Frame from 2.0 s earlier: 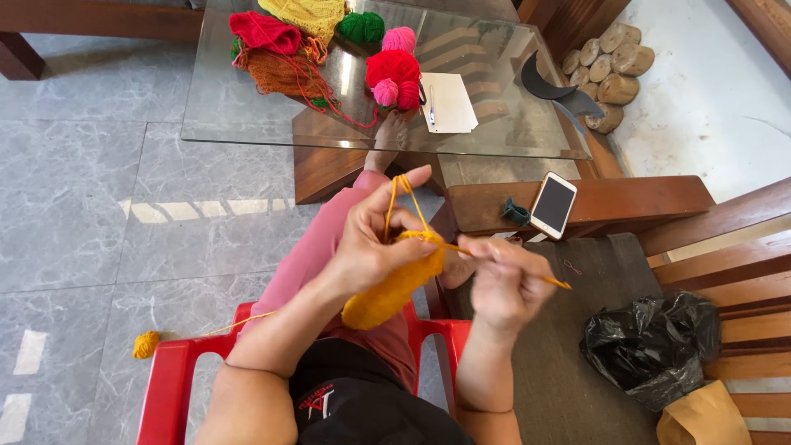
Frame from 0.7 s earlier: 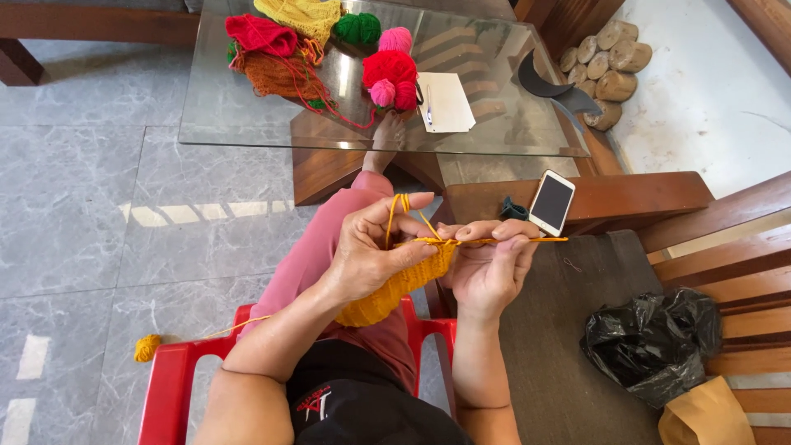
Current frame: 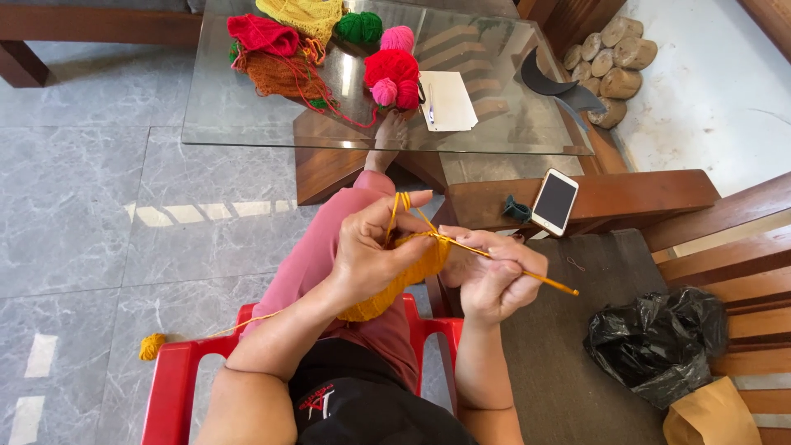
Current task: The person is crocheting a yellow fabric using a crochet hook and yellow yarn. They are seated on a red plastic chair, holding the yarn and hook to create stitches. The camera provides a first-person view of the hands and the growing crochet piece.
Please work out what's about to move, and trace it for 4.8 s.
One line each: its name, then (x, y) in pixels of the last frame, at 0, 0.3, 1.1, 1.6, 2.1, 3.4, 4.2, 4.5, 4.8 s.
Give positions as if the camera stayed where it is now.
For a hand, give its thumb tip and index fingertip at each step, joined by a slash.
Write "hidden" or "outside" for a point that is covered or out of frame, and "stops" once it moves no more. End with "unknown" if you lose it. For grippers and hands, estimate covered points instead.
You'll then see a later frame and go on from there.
yellow crochet piece: (395, 282) (419, 263) (391, 290) (388, 280) (396, 288) (403, 294) (398, 289) (416, 299) (401, 294)
orange crochet hook: (504, 263) (481, 282) (452, 257) (475, 276) (502, 268) (471, 259) (515, 273) (478, 263) (452, 253)
left hand: (433, 239)/(431, 200) (426, 227)/(430, 208) (441, 235)/(422, 170) (430, 233)/(424, 195) (440, 248)/(425, 183) (441, 252)/(401, 158) (438, 248)/(423, 176) (446, 253)/(424, 177) (434, 242)/(413, 175)
right hand: (519, 274)/(497, 259) (484, 289)/(475, 268) (440, 269)/(446, 251) (478, 295)/(474, 274) (519, 277)/(493, 261) (470, 272)/(459, 253) (533, 284)/(509, 271) (473, 272)/(465, 254) (437, 271)/(438, 253)

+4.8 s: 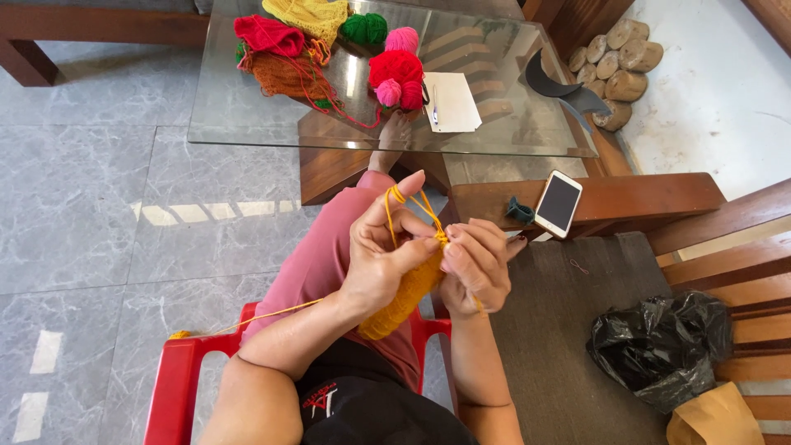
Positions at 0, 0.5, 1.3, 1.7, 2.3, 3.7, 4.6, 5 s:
yellow crochet piece: (404, 294) (403, 282) (399, 286) (394, 282) (379, 293) (408, 291) (385, 282) (374, 296)
orange crochet hook: (455, 253) (481, 277) (489, 284) (491, 287) (498, 274) (483, 258) (496, 274) (490, 287)
left hand: (437, 242)/(417, 176) (420, 230)/(406, 175) (424, 239)/(416, 183) (419, 235)/(421, 190) (413, 252)/(425, 213) (450, 248)/(434, 175) (419, 227)/(412, 172) (415, 249)/(426, 194)
right hand: (440, 271)/(441, 253) (475, 285)/(469, 263) (483, 295)/(476, 275) (490, 296)/(481, 277) (510, 283)/(494, 268) (484, 261)/(477, 247) (490, 283)/(484, 268) (487, 297)/(481, 287)

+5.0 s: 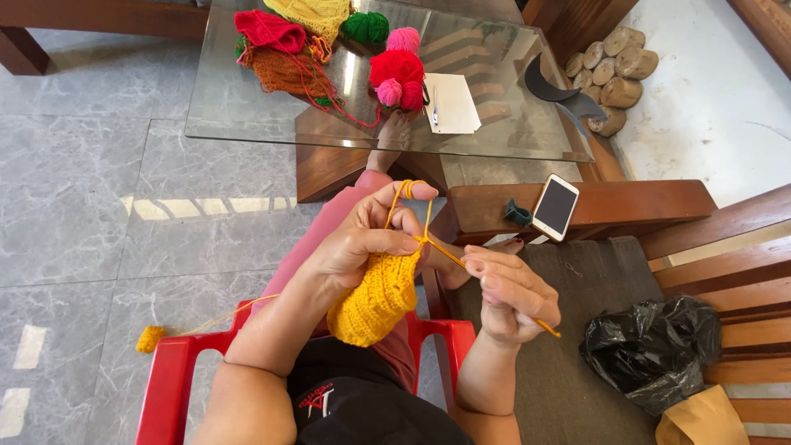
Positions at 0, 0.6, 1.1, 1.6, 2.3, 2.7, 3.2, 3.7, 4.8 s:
yellow crochet piece: (376, 294) (405, 293) (411, 295) (404, 289) (392, 285) (399, 282) (399, 290) (392, 282) (407, 292)
orange crochet hook: (492, 287) (483, 242) (489, 242) (491, 248) (507, 248) (503, 265) (459, 257) (506, 275) (486, 259)
left hand: (418, 247)/(429, 192) (448, 258)/(446, 205) (430, 289)/(431, 167) (451, 251)/(432, 176) (432, 254)/(444, 195) (429, 241)/(438, 197) (447, 246)/(431, 176) (432, 244)/(428, 200) (453, 249)/(410, 159)
right hand: (489, 297)/(482, 286) (506, 245)/(488, 237) (509, 239)/(494, 235) (510, 258)/(494, 246) (533, 251)/(510, 244) (512, 269)/(495, 256) (451, 273)/(452, 255) (522, 289)/(503, 274) (499, 265)/(484, 256)

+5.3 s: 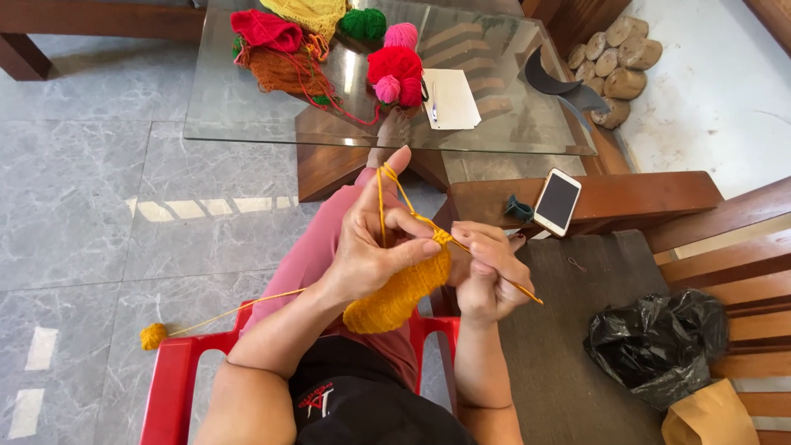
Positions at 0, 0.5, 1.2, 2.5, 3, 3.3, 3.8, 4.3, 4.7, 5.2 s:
orange crochet hook: (483, 262) (500, 278) (480, 252) (480, 277) (478, 285) (478, 285) (480, 286) (481, 281) (479, 284) (490, 285)
left hand: (436, 248)/(399, 153) (430, 240)/(412, 164) (450, 255)/(434, 177) (418, 232)/(407, 180) (422, 239)/(407, 168) (418, 237)/(409, 173) (423, 238)/(413, 166) (420, 231)/(409, 165) (416, 232)/(410, 169) (420, 229)/(428, 178)
right hand: (483, 267)/(472, 250) (501, 284)/(489, 266) (490, 259)/(476, 244) (471, 287)/(467, 268) (463, 294)/(461, 275) (465, 296)/(462, 278) (467, 296)/(464, 278) (468, 291)/(466, 270) (466, 296)/(465, 276) (479, 294)/(475, 276)

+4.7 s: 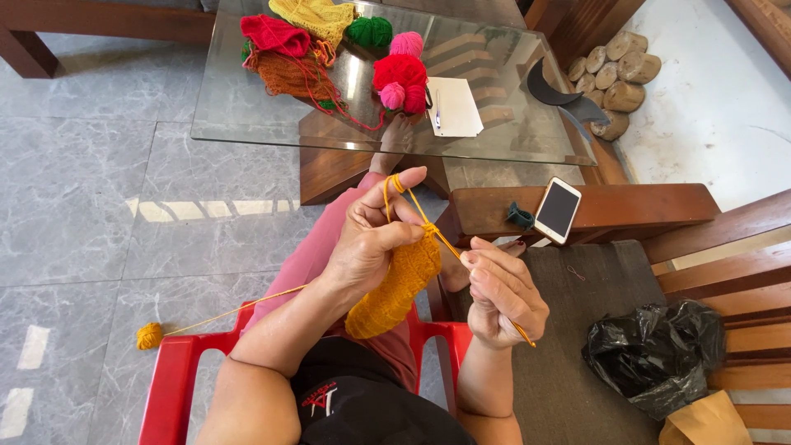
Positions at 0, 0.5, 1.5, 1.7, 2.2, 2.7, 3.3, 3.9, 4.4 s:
yellow crochet piece: (397, 286) (393, 289) (397, 291) (411, 293) (428, 285) (424, 282) (404, 291) (400, 293) (431, 296)
orange crochet hook: (483, 286) (494, 287) (506, 265) (482, 246) (502, 238) (488, 254) (504, 270) (511, 251) (518, 242)
left hand: (421, 234)/(416, 172) (426, 230)/(435, 181) (443, 255)/(440, 198) (460, 256)/(450, 198) (413, 240)/(436, 202) (460, 244)/(440, 178) (442, 238)/(430, 175) (439, 245)/(443, 195) (464, 259)/(468, 216)
right hand: (471, 297)/(470, 278) (483, 295)/(479, 278) (515, 267)/(500, 255) (488, 249)/(474, 240) (524, 235)/(510, 231) (478, 249)/(473, 242) (513, 281)/(498, 262) (532, 255)/(511, 245) (544, 246)/(526, 237)

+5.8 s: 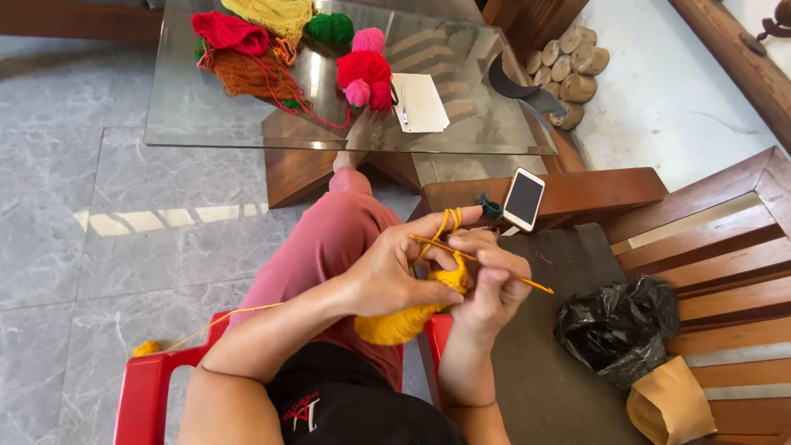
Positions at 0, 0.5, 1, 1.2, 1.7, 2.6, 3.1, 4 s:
yellow crochet piece: (408, 313) (397, 314) (457, 288) (426, 274) (388, 257) (379, 294) (376, 303) (357, 311)
orange crochet hook: (482, 263) (541, 290) (607, 184) (590, 153) (468, 176) (446, 220) (447, 237) (453, 242)
left hand: (465, 305)/(480, 209) (468, 257)/(528, 211) (471, 256)/(532, 125) (477, 242)/(514, 93) (409, 223)/(392, 149) (370, 239)/(387, 176) (402, 253)/(377, 182) (380, 264)/(377, 200)
right hand: (503, 274)/(482, 260) (544, 299)/(542, 274) (638, 180)/(623, 167) (619, 148)/(603, 137) (495, 166)/(473, 164) (469, 215)/(453, 213) (472, 241)/(454, 228) (476, 235)/(457, 235)

